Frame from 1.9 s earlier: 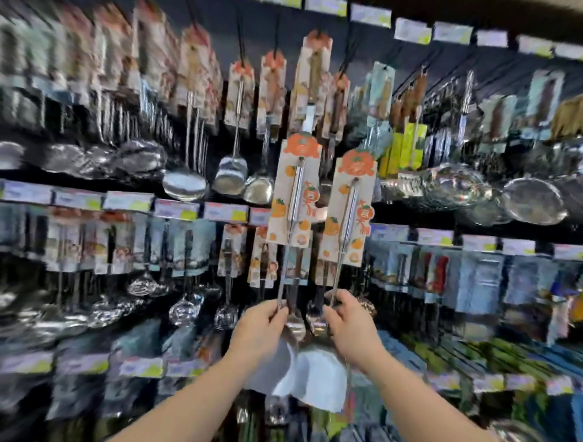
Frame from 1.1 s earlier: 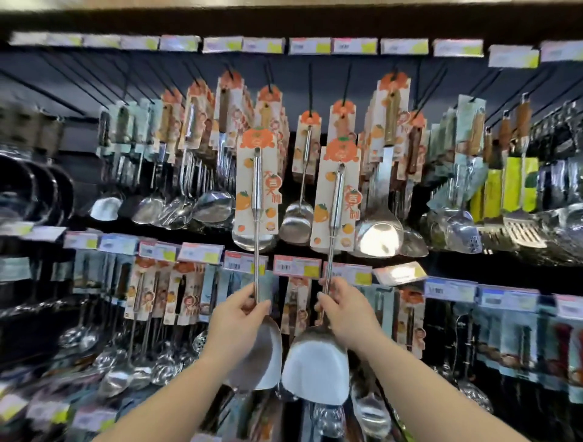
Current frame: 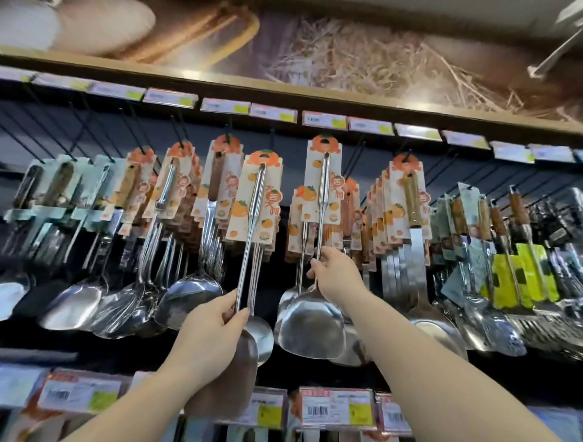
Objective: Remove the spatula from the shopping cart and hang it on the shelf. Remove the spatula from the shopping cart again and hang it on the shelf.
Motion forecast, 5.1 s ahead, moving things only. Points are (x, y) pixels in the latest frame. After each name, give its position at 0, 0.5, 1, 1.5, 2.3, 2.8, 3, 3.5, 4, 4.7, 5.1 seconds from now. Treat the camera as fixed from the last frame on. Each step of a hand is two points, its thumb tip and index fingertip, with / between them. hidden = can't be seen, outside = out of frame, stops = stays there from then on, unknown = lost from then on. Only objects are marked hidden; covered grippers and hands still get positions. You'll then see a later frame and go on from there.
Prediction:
steel spatula with orange-print card: (320, 244) (317, 242) (317, 250) (305, 268) (305, 268) (305, 268) (305, 268) hidden hidden hidden hidden
steel spatula with orange-print card: (243, 273) (253, 271) (260, 267) (293, 269) (318, 241) (315, 253) (313, 257) (306, 261) (306, 261) hidden hidden
left hand: (245, 303)/(254, 307) (255, 300)/(265, 300) (263, 296)/(268, 302) (303, 300)/(304, 290) (278, 305)/(267, 284) (269, 309)/(257, 291) (268, 311)/(257, 292) (273, 316)/(259, 298) (380, 353)/(365, 343) unknown
right hand: (316, 258)/(315, 254) (313, 249)/(310, 250) (312, 256)/(311, 253) (284, 277)/(290, 295) (314, 245)/(316, 264) (310, 258)/(311, 271) (307, 264)/(309, 269) (312, 275)/(319, 275) (395, 332)/(394, 326) unknown

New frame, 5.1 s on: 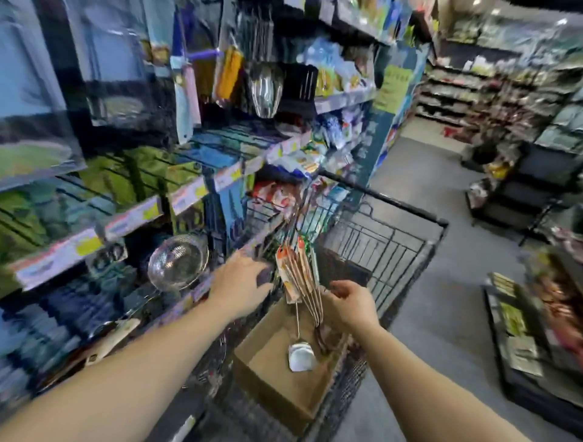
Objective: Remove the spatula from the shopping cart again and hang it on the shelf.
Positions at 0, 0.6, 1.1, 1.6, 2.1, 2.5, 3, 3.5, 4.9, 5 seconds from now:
steel spatula with orange-print card: hidden hidden (318, 289) (298, 279) (287, 286) (290, 282) (267, 290) hidden hidden hidden
steel spatula with orange-print card: hidden hidden hidden hidden (313, 291) (313, 277) (311, 272) hidden hidden hidden
left hand: (275, 282)/(265, 273) (287, 293)/(280, 287) (298, 310)/(290, 306) (296, 307)/(300, 312) (290, 312)/(294, 310) (293, 307)/(289, 307) (272, 322)/(267, 321) unknown
right hand: (320, 291)/(327, 287) (326, 298)/(326, 298) (319, 301)/(317, 302) (302, 286)/(301, 289) (315, 311)/(314, 310) (312, 303)/(310, 301) (301, 303)/(305, 301) unknown

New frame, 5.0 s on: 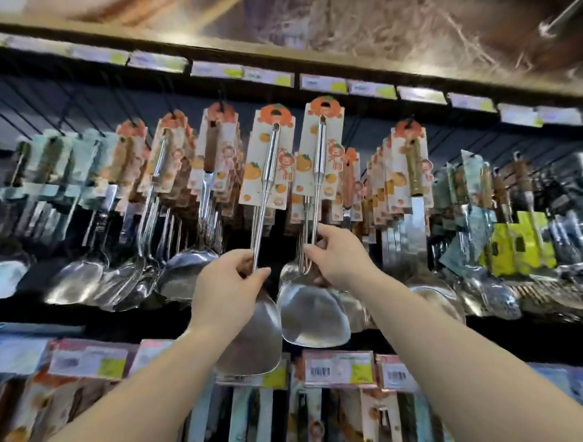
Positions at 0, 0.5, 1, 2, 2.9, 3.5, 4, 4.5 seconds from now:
steel spatula with orange-print card: (260, 232) (263, 238) (257, 246) (279, 254) (309, 213) (310, 226) (300, 225) hidden
steel spatula with orange-print card: (315, 219) (316, 204) (310, 218) (304, 232) (304, 232) (304, 232) hidden hidden
left hand: (268, 267)/(260, 269) (269, 265)/(264, 255) (264, 270)/(260, 262) (290, 282)/(284, 278) (270, 287)/(259, 278) (271, 287)/(257, 275) (309, 293)/(298, 285) outside
right hand: (306, 243)/(312, 249) (308, 223)/(308, 224) (306, 233)/(307, 222) (273, 262)/(272, 269) (307, 219)/(306, 221) (307, 235)/(312, 234) (321, 266)/(324, 259) outside

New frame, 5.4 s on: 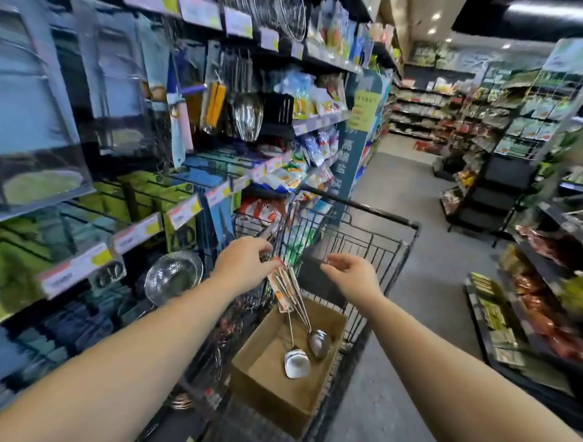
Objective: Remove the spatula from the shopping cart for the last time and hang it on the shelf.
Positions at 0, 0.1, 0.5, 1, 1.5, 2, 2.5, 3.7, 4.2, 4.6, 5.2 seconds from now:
steel spatula with orange-print card: hidden hidden hidden (299, 299) (292, 290) (275, 294) (272, 280) hidden hidden hidden hidden
steel spatula with orange-print card: hidden hidden hidden hidden hidden (297, 305) (304, 286) hidden hidden hidden hidden
left hand: (283, 258)/(273, 247) (282, 255)/(274, 248) (285, 288)/(278, 285) (287, 319)/(280, 318) (298, 323)/(298, 324) (284, 325)/(285, 324) (284, 314)/(287, 310) unknown
right hand: (323, 265)/(327, 254) (323, 267)/(327, 260) (321, 296)/(322, 296) (304, 313)/(305, 316) (291, 305)/(293, 308) (307, 324)/(306, 322) (308, 315)/(310, 314) unknown

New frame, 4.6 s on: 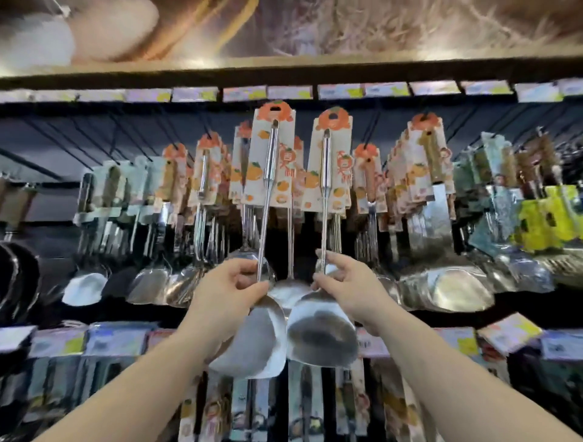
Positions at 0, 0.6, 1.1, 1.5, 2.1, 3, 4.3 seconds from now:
steel spatula with orange-print card: (263, 232) (271, 237) (260, 235) (273, 237) (277, 243) (313, 240) (338, 216)
steel spatula with orange-print card: (324, 232) (334, 207) (333, 218) (337, 208) (337, 214) (337, 223) hidden
left hand: (271, 283)/(267, 272) (282, 273)/(278, 260) (269, 270)/(264, 257) (280, 273)/(276, 259) (285, 278)/(283, 266) (323, 281)/(314, 270) (307, 283)/(296, 270)
right hand: (314, 272)/(317, 248) (328, 237)/(334, 218) (329, 248)/(329, 229) (333, 230)/(334, 213) (338, 235)/(329, 230) (306, 261)/(307, 273) (339, 227)/(337, 243)

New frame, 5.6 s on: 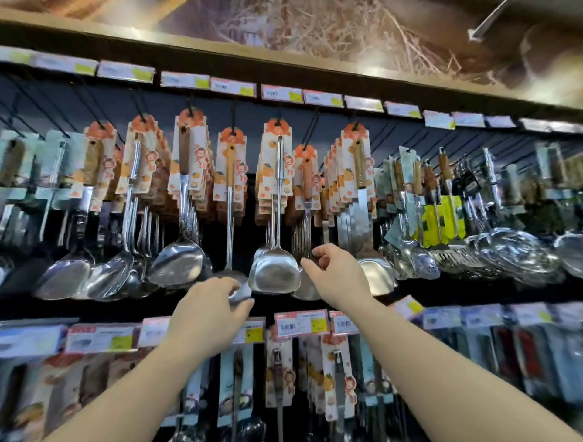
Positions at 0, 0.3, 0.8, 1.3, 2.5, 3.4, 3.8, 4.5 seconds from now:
left hand: (253, 293)/(240, 282) (307, 379)/(292, 370) outside outside outside outside outside outside
right hand: (303, 254)/(313, 248) (338, 350)/(347, 336) outside outside outside outside outside outside

